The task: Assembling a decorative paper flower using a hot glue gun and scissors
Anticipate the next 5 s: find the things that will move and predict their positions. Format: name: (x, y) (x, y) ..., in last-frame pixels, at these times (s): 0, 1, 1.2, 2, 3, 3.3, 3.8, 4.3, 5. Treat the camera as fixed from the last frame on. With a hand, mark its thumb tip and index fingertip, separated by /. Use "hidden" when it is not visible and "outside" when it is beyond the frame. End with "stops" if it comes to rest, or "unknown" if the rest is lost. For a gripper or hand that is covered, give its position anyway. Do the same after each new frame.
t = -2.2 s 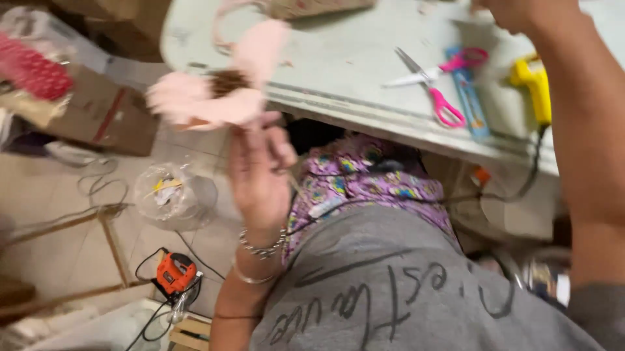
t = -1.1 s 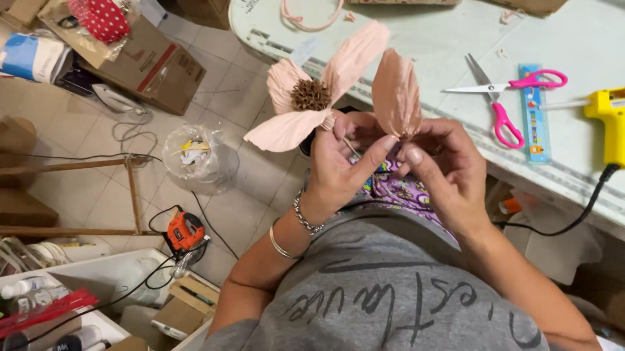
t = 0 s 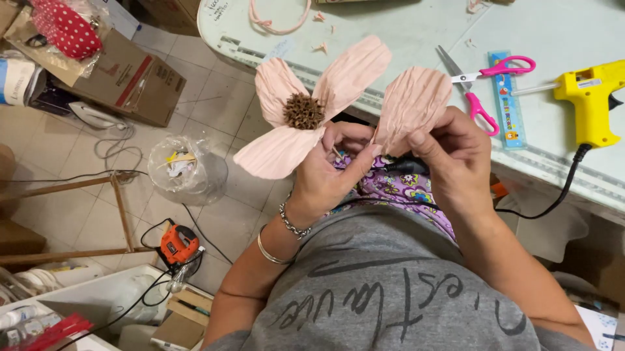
pink paper flower with brown center and stick stem: (304, 112) (339, 117) (339, 100) (334, 99) (277, 78) (288, 82) (283, 87) (266, 87) (266, 94)
pink crepe paper petal: (412, 109) (415, 140) (425, 124) (421, 128) (350, 103) (365, 110) (365, 117) (335, 110) (338, 114)
yellow hot glue gun: (591, 96) (591, 96) (591, 96) (591, 96) (506, 95) (483, 95) (501, 88) (472, 180) (444, 176)
left hand: (374, 152)/(338, 146) (392, 167)/(385, 158) (390, 161)/(375, 152) (393, 163)/(383, 152) (356, 137)/(329, 117) (366, 143)/(339, 123) (364, 140)/(348, 108) (345, 136)/(322, 97) (348, 139)/(324, 101)
right hand: (411, 132)/(418, 138) (428, 115)/(411, 131) (439, 119)/(434, 130) (439, 122)/(428, 110) unknown

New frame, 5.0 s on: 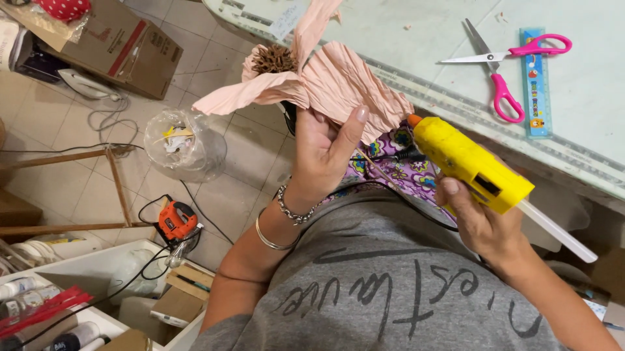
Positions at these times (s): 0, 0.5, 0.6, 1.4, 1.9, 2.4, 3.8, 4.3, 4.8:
pink paper flower with brown center and stick stem: (274, 64) (278, 65) (278, 64) (286, 67) (278, 66) (284, 68) (287, 70) (285, 64) (316, 77)
pink crepe paper petal: (353, 92) (356, 92) (355, 90) (361, 92) (355, 90) (354, 92) (361, 95) (359, 93) (386, 113)
yellow hot glue gun: (469, 166) (452, 172) (444, 175) (420, 182) (423, 182) (436, 178) (484, 160) hidden hidden
left hand: (363, 120)/(339, 76) (366, 119)/(346, 82) (366, 119)/(345, 80) (368, 121)/(355, 98) (364, 118)/(340, 80) (367, 121)/(349, 85) (371, 121)/(351, 83) (367, 121)/(347, 84) (387, 142)/(375, 95)
right hand: (447, 180)/(446, 174) (425, 185)/(431, 176) (423, 188)/(425, 177) (407, 195)/(410, 185) (410, 197)/(411, 185) (418, 190)/(422, 179) (455, 175)/(463, 154) (606, 114)/(609, 114) (530, 112)/(507, 96)

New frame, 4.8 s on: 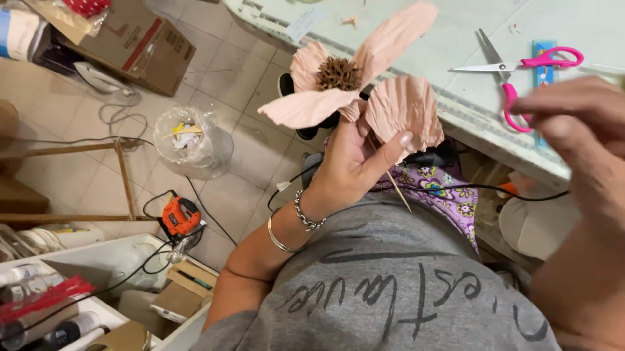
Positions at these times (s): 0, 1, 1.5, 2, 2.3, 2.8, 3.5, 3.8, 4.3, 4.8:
pink paper flower with brown center and stick stem: (338, 76) (394, 114) (372, 82) (392, 80) (398, 86) (407, 95) (415, 100) (419, 114) (425, 140) (427, 148)
pink crepe paper petal: (404, 115) (602, 80) (558, 112) (521, 96) (516, 99) (526, 103) (520, 99) (525, 99) (518, 106) (525, 108)
left hand: (404, 143)/(395, 97) (390, 141)/(391, 134) (386, 136)/(391, 106) (401, 132)/(407, 115) (402, 135)/(410, 122) (405, 147)/(413, 123) (400, 153)/(397, 123) (401, 156)/(405, 130) (408, 168)/(393, 122) (416, 177)/(402, 126)
right hand: (548, 120)/(526, 104) outside/(618, 72) (593, 126)/(607, 110) (542, 107)/(547, 103) (518, 118)/(530, 113) (515, 125)/(518, 111) (470, 143)/(477, 140) (478, 138)/(491, 145) (474, 163)/(504, 165) (474, 167)/(497, 162)

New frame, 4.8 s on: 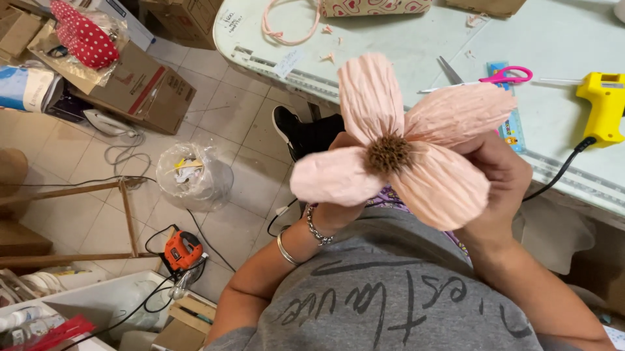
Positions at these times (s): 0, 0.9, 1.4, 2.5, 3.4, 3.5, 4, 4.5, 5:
pink paper flower with brown center and stick stem: (389, 155) (385, 139) (381, 135) (402, 154) (399, 171) (390, 155) (369, 121) (377, 134) (398, 200)
pink crepe paper petal: (462, 113) (451, 105) (434, 88) (455, 108) (443, 117) (438, 108) (418, 86) (424, 94) (445, 153)
left hand: (386, 182)/(367, 139) (377, 170)/(376, 149) (347, 158)/(344, 140) (387, 182)/(380, 148) (380, 202)/(376, 176) (374, 174)/(375, 157) (365, 165)/(347, 134) (368, 168)/(359, 136) (370, 196)/(365, 189)
right hand: (428, 167)/(445, 160) (427, 157)/(444, 149) (424, 165)/(434, 135) (419, 179)/(460, 144) (419, 177)/(440, 138) (420, 178)/(422, 145) (387, 152)/(396, 136) (396, 155)/(403, 141) (458, 175)/(453, 136)

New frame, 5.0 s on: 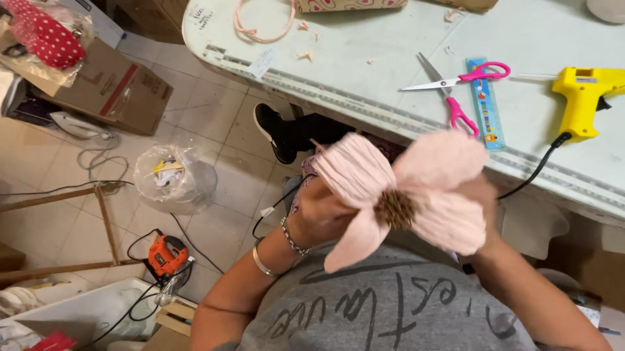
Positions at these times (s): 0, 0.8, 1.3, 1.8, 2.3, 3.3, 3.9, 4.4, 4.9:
pink paper flower with brown center and stick stem: (394, 209) (400, 207) (399, 197) (390, 195) (384, 187) (384, 190) (381, 185) (379, 180) (387, 190)
pink crepe paper petal: (441, 160) (434, 168) (441, 159) (427, 151) (414, 136) (407, 137) (401, 132) (383, 127) (379, 142)
left hand: (365, 205)/(360, 199) (374, 208)/(367, 206) (374, 210)/(371, 201) (370, 207)/(367, 199) (366, 203)/(360, 192) (371, 183)/(372, 177) (366, 185)/(369, 182) (364, 180)/(363, 166) (362, 220)/(368, 181)
right hand: (455, 182)/(449, 141) (439, 165)/(432, 162) (443, 177)/(427, 163) (456, 158)/(410, 134) (401, 204)/(402, 190) (371, 222)/(364, 198) (373, 213)/(368, 196) (386, 195)/(389, 196) (406, 216)/(401, 208)

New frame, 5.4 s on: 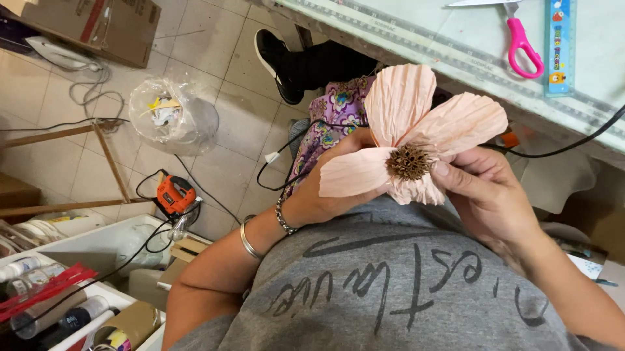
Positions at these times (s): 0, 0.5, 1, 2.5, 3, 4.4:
pink paper flower with brown center and stick stem: (408, 163) (407, 155) (411, 160) (411, 161) (410, 161) (422, 156)
pink crepe paper petal: (400, 101) (407, 91) (424, 97) (388, 108) (388, 114) (372, 129)
left hand: (382, 192)/(386, 146) (372, 188)/(378, 140) (373, 182)/(382, 170) (390, 155)/(382, 145) (383, 153)/(380, 151) (370, 133)/(376, 115)
right hand: (440, 172)/(423, 156) (445, 168)/(430, 147) (419, 152)/(428, 136) (405, 163)/(412, 146) (403, 170)/(410, 153) (406, 159)/(413, 141)

